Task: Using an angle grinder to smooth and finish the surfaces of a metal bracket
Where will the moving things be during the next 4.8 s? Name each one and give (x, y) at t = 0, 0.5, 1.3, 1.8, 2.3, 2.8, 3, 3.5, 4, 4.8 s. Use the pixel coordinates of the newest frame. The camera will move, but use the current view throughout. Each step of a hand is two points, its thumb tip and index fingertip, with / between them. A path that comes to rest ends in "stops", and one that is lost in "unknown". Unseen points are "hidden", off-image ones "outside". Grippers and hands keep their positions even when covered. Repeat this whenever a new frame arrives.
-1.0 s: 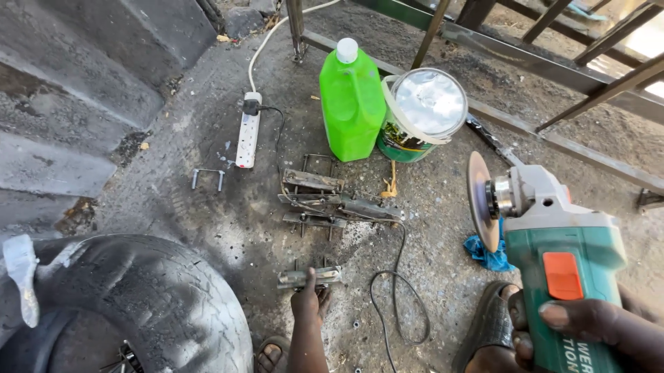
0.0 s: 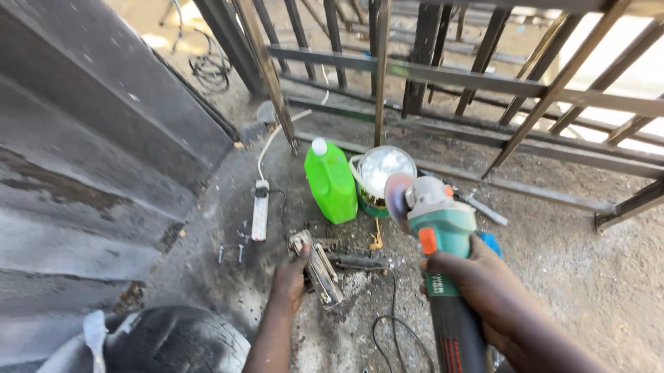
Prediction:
teal angle grinder: (441, 233) (384, 267) (375, 274) (383, 266) (377, 284) (382, 282) (393, 262) (386, 269) (395, 254) (415, 231)
metal latch bracket: (316, 269) (298, 249) (285, 246) (285, 244) (281, 241) (283, 240) (289, 241) (292, 241) (323, 247) (344, 273)
left hand: (310, 247)/(299, 243) (279, 222)/(276, 262) (269, 222)/(276, 255) (264, 219)/(274, 251) (260, 219)/(275, 233) (260, 218)/(275, 237) (265, 219)/(277, 243) (271, 217)/(277, 248) (319, 231)/(324, 234) (348, 256)/(351, 236)
right hand: (427, 266)/(433, 244) (398, 322)/(415, 284) (398, 325)/(406, 287) (400, 321)/(411, 282) (399, 340)/(406, 301) (402, 340)/(413, 288) (407, 319)/(419, 285) (399, 325)/(407, 283) (406, 308)/(424, 279) (414, 285)/(432, 249)

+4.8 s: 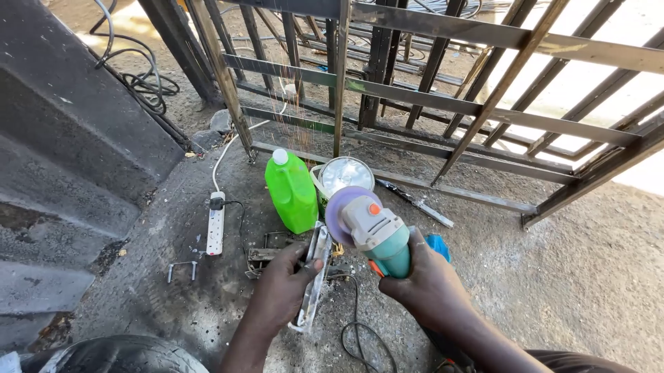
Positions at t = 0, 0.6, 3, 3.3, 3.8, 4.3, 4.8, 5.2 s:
teal angle grinder: (380, 232) (370, 250) hidden (355, 285) (326, 272) (342, 282) stops
metal latch bracket: (313, 278) outside hidden hidden hidden hidden hidden hidden
metal latch bracket: hidden hidden (212, 264) (222, 286) (267, 277) (273, 274) (274, 272) (277, 270)
left hand: (317, 261)/(318, 241) (120, 368)/(122, 344) (209, 244)/(204, 251) (177, 260)/(215, 260) (248, 255)/(267, 255) (261, 249)/(278, 251) (260, 242)/(278, 244) (261, 251)/(278, 256)
right hand: (382, 283)/(395, 249) (368, 293)/(368, 265) unknown

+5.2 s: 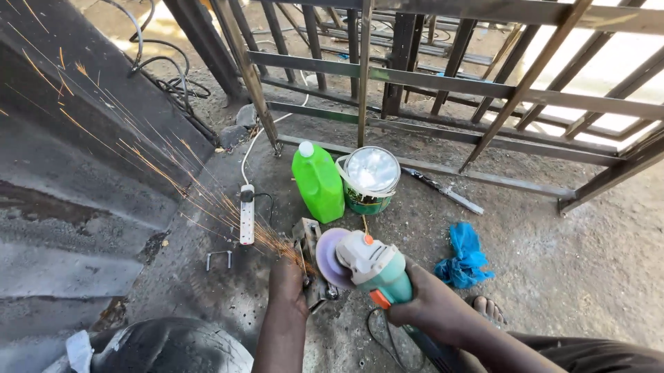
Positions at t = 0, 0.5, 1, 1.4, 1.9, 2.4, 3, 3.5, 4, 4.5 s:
teal angle grinder: (378, 269) (378, 273) (379, 274) (373, 283) (396, 260) (394, 262) (391, 264) (405, 245) (409, 231) (414, 230)
metal latch bracket: (313, 261) (308, 262) (305, 259) (298, 259) (331, 270) (329, 264) (319, 264) (324, 267) (332, 276) (334, 275)
left hand: (297, 243)/(313, 247) (298, 249)/(312, 252) (292, 267)/(301, 248) (292, 238)/(307, 240) (316, 231)/(336, 235) (312, 230)/(330, 237) (301, 229)/(316, 239) (307, 232)/(318, 247) (318, 237)/(341, 253) (325, 239)/(345, 261)
right hand: (390, 317)/(376, 270) (393, 322)/(379, 272) (397, 325)/(378, 282) (392, 333)/(383, 290) (399, 299)/(391, 267) (397, 305)/(394, 279) (391, 305)/(385, 280) (404, 284)/(395, 254) (410, 277)/(416, 243) (419, 278)/(430, 248)

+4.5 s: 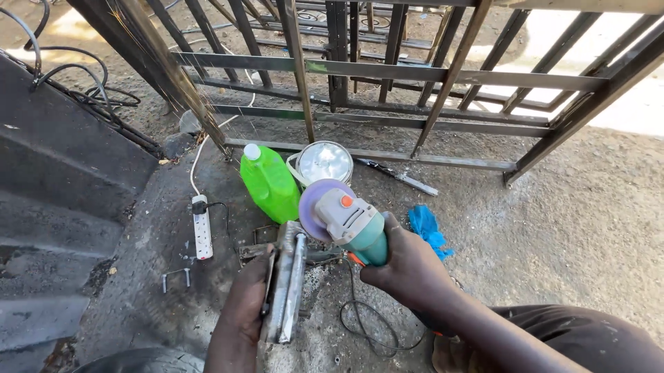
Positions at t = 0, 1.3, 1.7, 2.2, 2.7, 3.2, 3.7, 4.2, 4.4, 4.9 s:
teal angle grinder: (356, 227) (351, 232) (350, 228) (354, 225) (355, 226) (346, 231) (356, 227) (360, 219) stops
metal latch bracket: (285, 283) (291, 296) (294, 298) (295, 296) (290, 291) (295, 290) (288, 279) (286, 280) (283, 276) (278, 267)
left hand: (271, 247)/(295, 266) (290, 264)/(302, 278) (293, 262)/(307, 279) (298, 265)/(315, 273) (287, 262)/(301, 267) (282, 252)/(301, 267) (274, 242)/(295, 259) (271, 245)/(289, 255) (270, 259)/(281, 266) (271, 241)/(270, 248)
right hand: (364, 275)/(374, 242) (365, 278)/(372, 244) (363, 278)/(365, 239) (361, 273)/(366, 236) (361, 275)/(369, 242) (355, 280)/(354, 241) (362, 274)/(365, 240) (362, 267)/(371, 228) (360, 260)/(369, 225) (349, 246)/(358, 229)

